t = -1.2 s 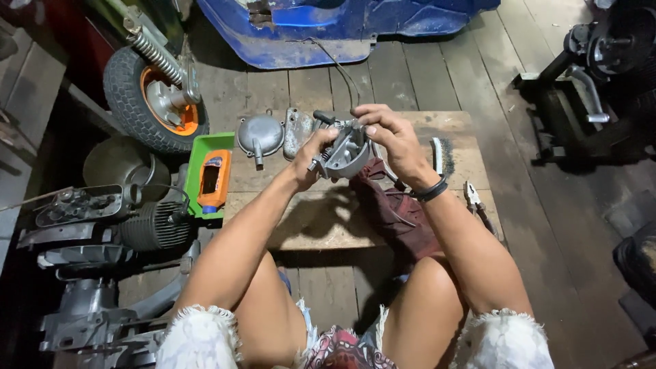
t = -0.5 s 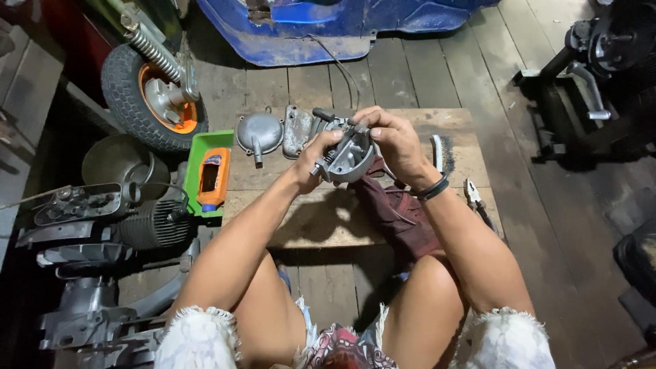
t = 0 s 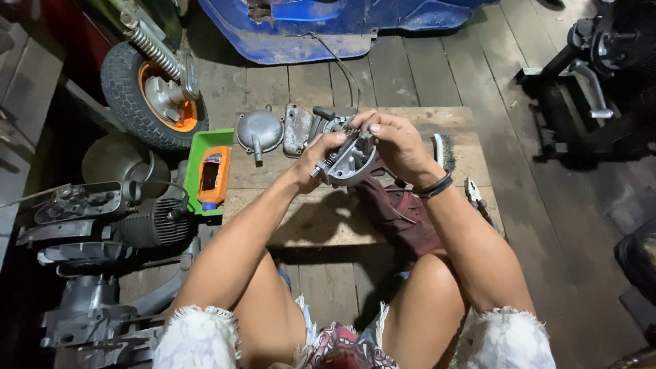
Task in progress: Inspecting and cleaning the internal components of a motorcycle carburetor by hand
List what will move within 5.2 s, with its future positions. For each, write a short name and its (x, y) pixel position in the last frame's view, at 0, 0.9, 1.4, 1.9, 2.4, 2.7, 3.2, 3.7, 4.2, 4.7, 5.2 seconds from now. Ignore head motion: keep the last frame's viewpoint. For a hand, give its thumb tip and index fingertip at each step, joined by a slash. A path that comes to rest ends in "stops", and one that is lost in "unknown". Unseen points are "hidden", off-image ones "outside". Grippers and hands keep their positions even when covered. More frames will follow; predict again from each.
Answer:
grey metal carburetor body: (350, 158) (350, 152) (349, 150) (351, 144) (347, 140) (347, 140) (346, 141) (347, 142) (350, 136) (359, 126) (365, 130)
left hand: (343, 132)/(348, 144) (348, 132)/(362, 126) (345, 128)/(357, 119) (348, 125)/(353, 119) (338, 123)/(342, 116) (338, 125)/(341, 118) (342, 130)/(340, 114) (352, 132)/(347, 115) (353, 130)/(339, 109) (354, 133)/(337, 102) (367, 137)/(347, 103)
right hand: (373, 131)/(364, 138) (375, 124)/(368, 130) (376, 120)/(364, 123) (385, 106)/(374, 97) (372, 114)/(361, 104) (367, 114)/(363, 98) (373, 124)/(374, 141) (359, 143)/(360, 122) (369, 133)/(356, 123) (390, 101)/(367, 111) (384, 105)/(362, 116)

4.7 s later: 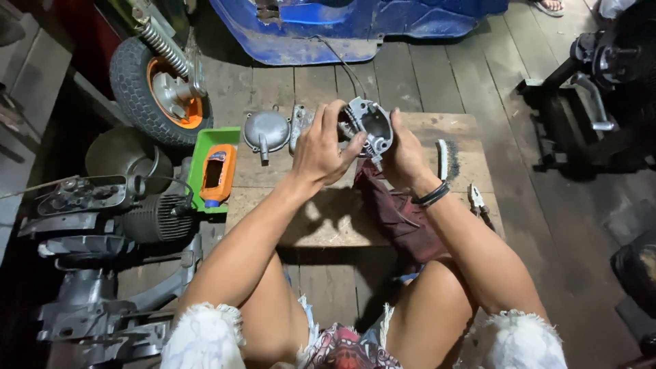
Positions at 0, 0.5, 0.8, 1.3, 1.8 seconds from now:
grey metal carburetor body: (366, 128) (372, 132) (384, 128) (391, 128) (395, 123)
left hand: (362, 135)/(346, 104) (374, 139)/(355, 104) (383, 129)/(370, 102) (382, 121)/(382, 101) (395, 133)/(379, 92)
right hand: (398, 104)/(375, 113) (393, 108)/(370, 118) (401, 113)/(389, 110) (420, 109)/(394, 102) (424, 105)/(404, 105)

